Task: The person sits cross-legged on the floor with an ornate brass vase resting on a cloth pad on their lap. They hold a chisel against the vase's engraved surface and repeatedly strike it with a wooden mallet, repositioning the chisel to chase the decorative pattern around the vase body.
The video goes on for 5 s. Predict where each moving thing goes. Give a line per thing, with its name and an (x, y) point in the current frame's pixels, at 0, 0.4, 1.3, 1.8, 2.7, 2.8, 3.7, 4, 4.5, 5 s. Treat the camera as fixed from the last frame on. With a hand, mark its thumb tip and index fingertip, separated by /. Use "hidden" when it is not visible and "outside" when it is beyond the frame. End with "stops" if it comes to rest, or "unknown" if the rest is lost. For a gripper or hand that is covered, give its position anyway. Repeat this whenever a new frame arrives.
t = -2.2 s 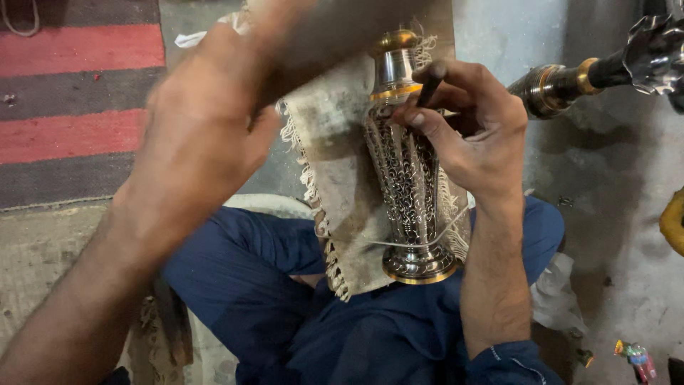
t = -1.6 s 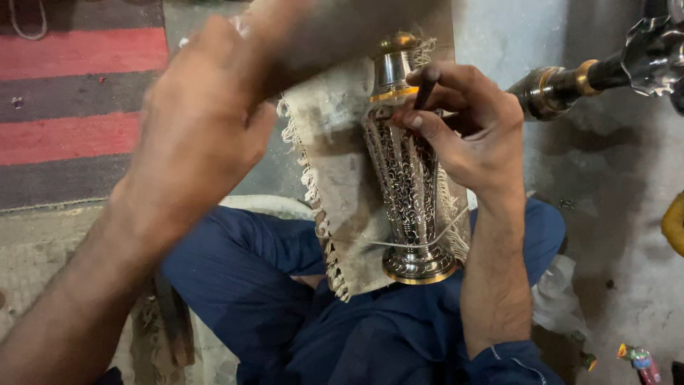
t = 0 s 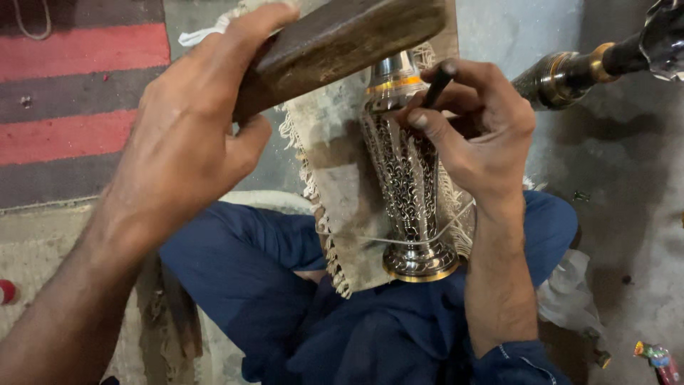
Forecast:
wooden bar mallet: (278, 70) (285, 71) (282, 34) (282, 54) (275, 245) (275, 245) (274, 230) (272, 207) (281, 171) (284, 164)
dark metal chisel: (431, 96) (425, 100) (429, 97) (426, 97) (510, 102) (502, 100) (389, 103) (384, 105) stops
engraved vase with gold bands: (404, 152) (404, 152) (404, 152) (404, 152) (404, 152) (408, 134) (403, 130) stops
left hand: (263, 119)/(273, 11) (263, 85)/outside (258, 76)/outside (255, 65)/outside (350, 268)/(355, 234) (388, 283)/(404, 252) (287, 242)/(270, 211) (294, 224)/(261, 193) (276, 192)/(257, 134) (269, 190)/(249, 128)
right hand: (419, 111)/(440, 79) (418, 107)/(434, 75) (418, 109)/(429, 77) (414, 111)/(425, 77) (499, 107)/(517, 71) (493, 106)/(508, 67) (403, 122)/(374, 85) (398, 124)/(365, 83) (398, 122)/(366, 85) (396, 120)/(363, 80)

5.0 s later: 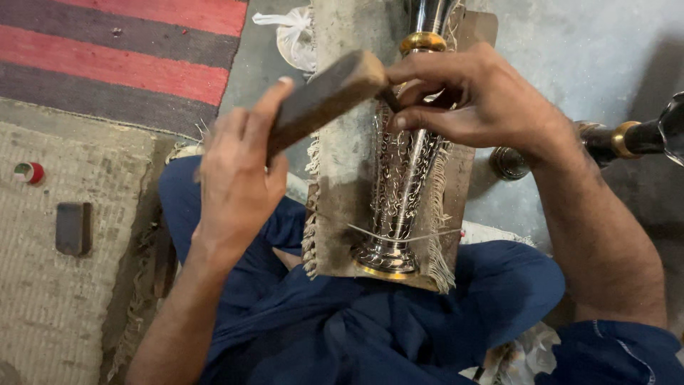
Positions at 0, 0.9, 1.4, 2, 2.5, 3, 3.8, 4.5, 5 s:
wooden bar mallet: (291, 123) (267, 115) (290, 117) (250, 108) (273, 193) (266, 202) (274, 168) (300, 31) (316, 22)
dark metal chisel: (393, 104) (390, 103) (394, 105) (396, 111) (532, 106) (511, 125) (434, 94) (434, 85) (429, 90)
left hand: (275, 150)/(272, 82) (279, 145)/(272, 77) (270, 149)/(270, 82) (279, 130)/(272, 68) (272, 211)/(281, 165) (421, 285)/(431, 278) (284, 195)/(278, 160) (272, 73)/outside (273, 55)/outside
right hand: (403, 122)/(384, 78) (402, 123)/(381, 82) (404, 121)/(383, 82) (411, 126)/(393, 87) (519, 113)/(543, 83) (496, 126)/(518, 99) (423, 110)/(440, 63) (423, 105)/(439, 61) (417, 106)/(434, 68)

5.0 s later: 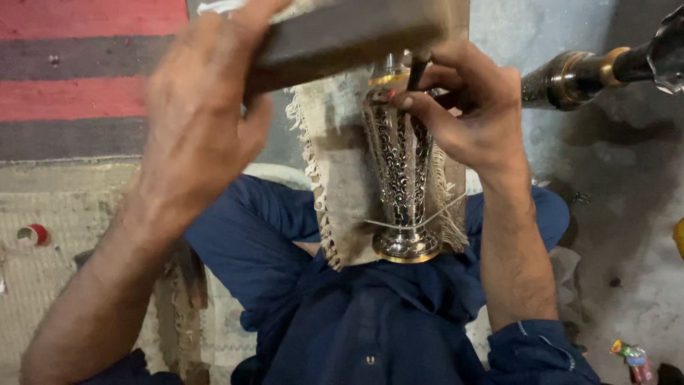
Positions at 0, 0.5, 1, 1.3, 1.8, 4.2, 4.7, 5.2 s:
wooden bar mallet: (289, 56) (290, 60) (272, 45) (290, 51) (247, 35) hidden hidden outside
dark metal chisel: (414, 79) (415, 77) (412, 79) (412, 80) (410, 81) (454, 88) stops
left hand: (248, 88)/(282, 8) (253, 81)/(280, 1) (255, 75)/outside (246, 70)/outside (254, 80)/outside unknown
right hand: (405, 96)/(415, 57) (405, 94)/(415, 58) (408, 96)/(412, 53) (409, 94)/(411, 54) (408, 100)/(413, 53) (436, 91)/(464, 73) (436, 92)/(465, 74) (433, 92)/(459, 70)

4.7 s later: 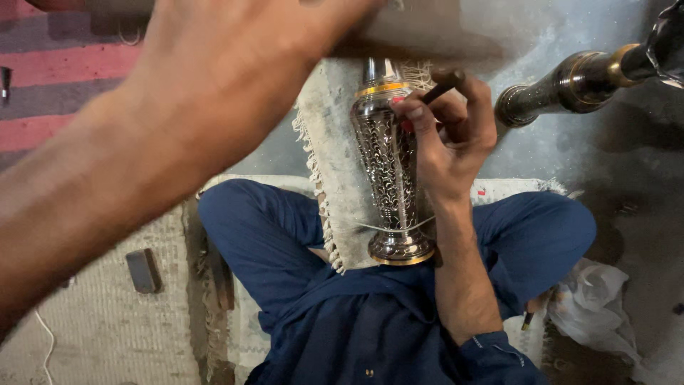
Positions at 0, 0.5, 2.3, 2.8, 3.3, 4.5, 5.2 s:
wooden bar mallet: hidden (354, 10) (323, 44) (353, 51) hidden (345, 24) (284, 114)
dark metal chisel: (430, 95) (429, 95) (437, 107) (431, 110) (428, 110) (429, 108) (436, 103)
right hand: (414, 100)/(440, 82) (412, 101)/(433, 79) (418, 111)/(446, 94) (413, 113)/(443, 95) (410, 113)/(440, 95) (414, 113)/(434, 94) (429, 107)/(453, 84)

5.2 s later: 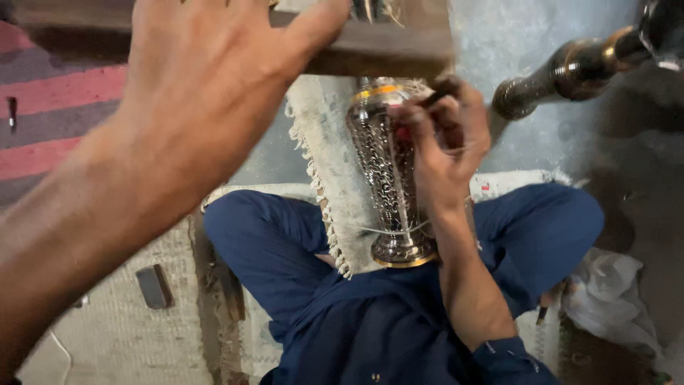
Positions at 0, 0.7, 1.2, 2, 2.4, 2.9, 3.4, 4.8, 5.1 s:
wooden bar mallet: (276, 124) (246, 179) (266, 130) (287, 88) (290, 85) (289, 84) (271, 63) (273, 97) (276, 82)
dark metal chisel: (427, 102) (404, 83) (397, 89) (393, 89) (393, 92) stops
right hand: (421, 106)/(442, 81) (405, 98)/(402, 68) (396, 105)/(396, 70) (390, 111)/(389, 70) (390, 112)/(382, 68) (391, 112)/(382, 67) (394, 109)/(383, 70) (394, 112)/(391, 68) (390, 113)/(389, 73)

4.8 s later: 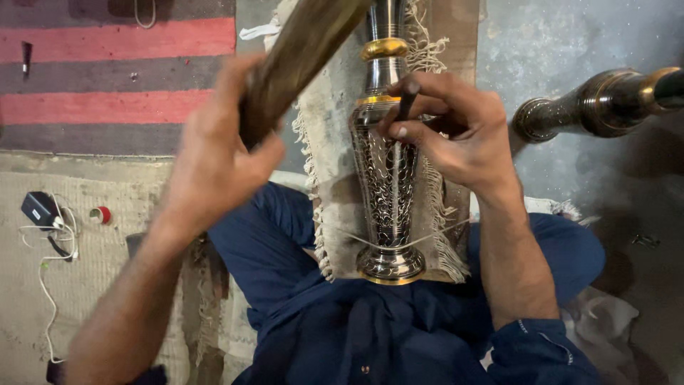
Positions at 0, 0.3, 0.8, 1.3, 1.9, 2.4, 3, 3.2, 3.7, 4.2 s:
wooden bar mallet: (273, 91) (275, 78) (292, 87) (285, 88) (273, 79) (279, 68) (226, 99) (259, 132) (272, 120) (279, 118)
dark metal chisel: (405, 109) (403, 109) (404, 111) (401, 119) (399, 118) (404, 104) (436, 83) (401, 116) (397, 121) (395, 121)
left hand: (270, 136)/(260, 72) (260, 122)/(290, 31) (255, 116)/(284, 44) (257, 119)/(287, 34) (243, 95)/(288, 26) (256, 108)/(284, 8) (244, 140)/(226, 67) (301, 166)/(275, 117) (274, 160)/(258, 105) (264, 148)/(263, 70)
right hand: (400, 126)/(403, 80) (396, 127)/(401, 84) (393, 131)/(397, 93) (397, 131)/(394, 98) (395, 132)/(391, 101) (398, 124)/(401, 78) (417, 103)/(419, 64) (401, 132)/(397, 93) (392, 137)/(396, 94) (388, 138)/(393, 102)

